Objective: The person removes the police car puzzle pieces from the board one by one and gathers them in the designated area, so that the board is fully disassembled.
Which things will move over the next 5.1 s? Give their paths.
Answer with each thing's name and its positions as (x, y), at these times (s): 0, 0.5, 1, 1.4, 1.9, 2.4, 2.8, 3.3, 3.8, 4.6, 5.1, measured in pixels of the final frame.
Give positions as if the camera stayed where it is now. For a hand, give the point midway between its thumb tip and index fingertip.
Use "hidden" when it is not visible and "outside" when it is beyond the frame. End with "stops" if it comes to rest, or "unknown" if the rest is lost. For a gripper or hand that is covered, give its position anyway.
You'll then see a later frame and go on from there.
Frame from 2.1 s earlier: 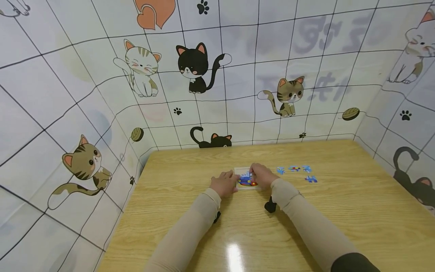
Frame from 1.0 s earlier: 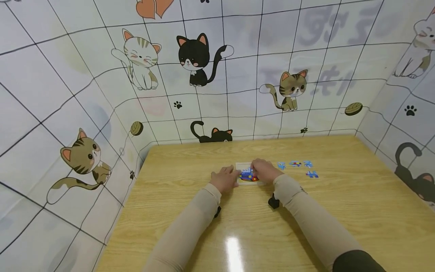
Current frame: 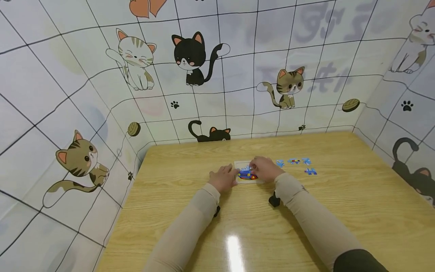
blue and white puzzle piece: (247, 170) (247, 169) (247, 170) (248, 169) (262, 168) (286, 168) (295, 169) stops
right hand: (252, 170) (252, 169) (253, 170) (252, 169) (266, 169) (290, 169) (300, 170) (301, 171) (298, 165) (247, 171) (245, 172)

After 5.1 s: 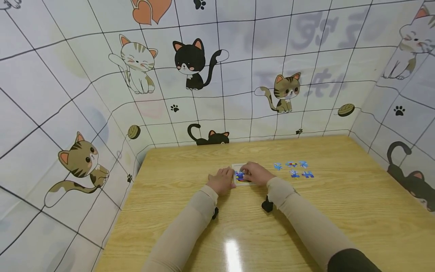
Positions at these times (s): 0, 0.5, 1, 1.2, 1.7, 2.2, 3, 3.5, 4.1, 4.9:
blue puzzle piece: (239, 175) (239, 174) (239, 174) (239, 174) (240, 174) (240, 171) (276, 170) (281, 175) hidden hidden
right hand: (244, 175) (244, 173) (244, 173) (244, 173) (243, 174) (245, 171) (281, 170) (285, 174) (274, 172) (259, 179)

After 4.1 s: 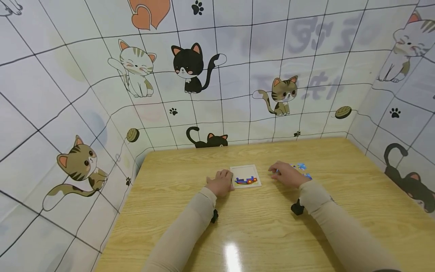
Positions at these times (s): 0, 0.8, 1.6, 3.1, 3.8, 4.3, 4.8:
right hand: (273, 174) (257, 181) (257, 182) (257, 180) (257, 180) (257, 180) (266, 178)

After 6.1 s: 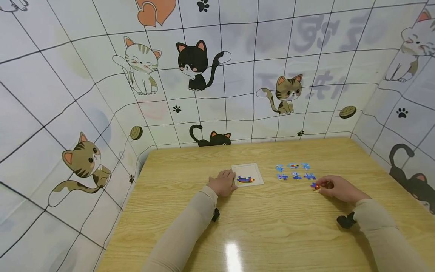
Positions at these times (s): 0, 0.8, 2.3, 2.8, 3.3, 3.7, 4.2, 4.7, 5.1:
blue, red and yellow puzzle piece: (248, 180) (248, 180) (247, 181) (247, 180) (249, 180) (268, 181) (294, 186) (301, 188) (301, 188)
right hand: (319, 188) (264, 175) (252, 181) (251, 181) (254, 180) (272, 181) (299, 187) (306, 190) (291, 179)

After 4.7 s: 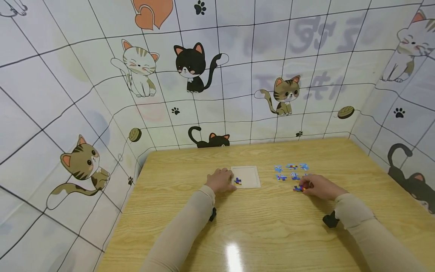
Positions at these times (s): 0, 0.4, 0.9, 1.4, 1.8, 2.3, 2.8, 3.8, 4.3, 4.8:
dark blue corner puzzle piece: (238, 181) (238, 181) (238, 181) (238, 180) (238, 180) (238, 180) (238, 180) (243, 178) (268, 179) (284, 187)
right hand: (304, 191) (289, 179) (248, 182) (243, 183) (243, 182) (242, 183) (241, 182) (247, 179) (272, 180) (289, 189)

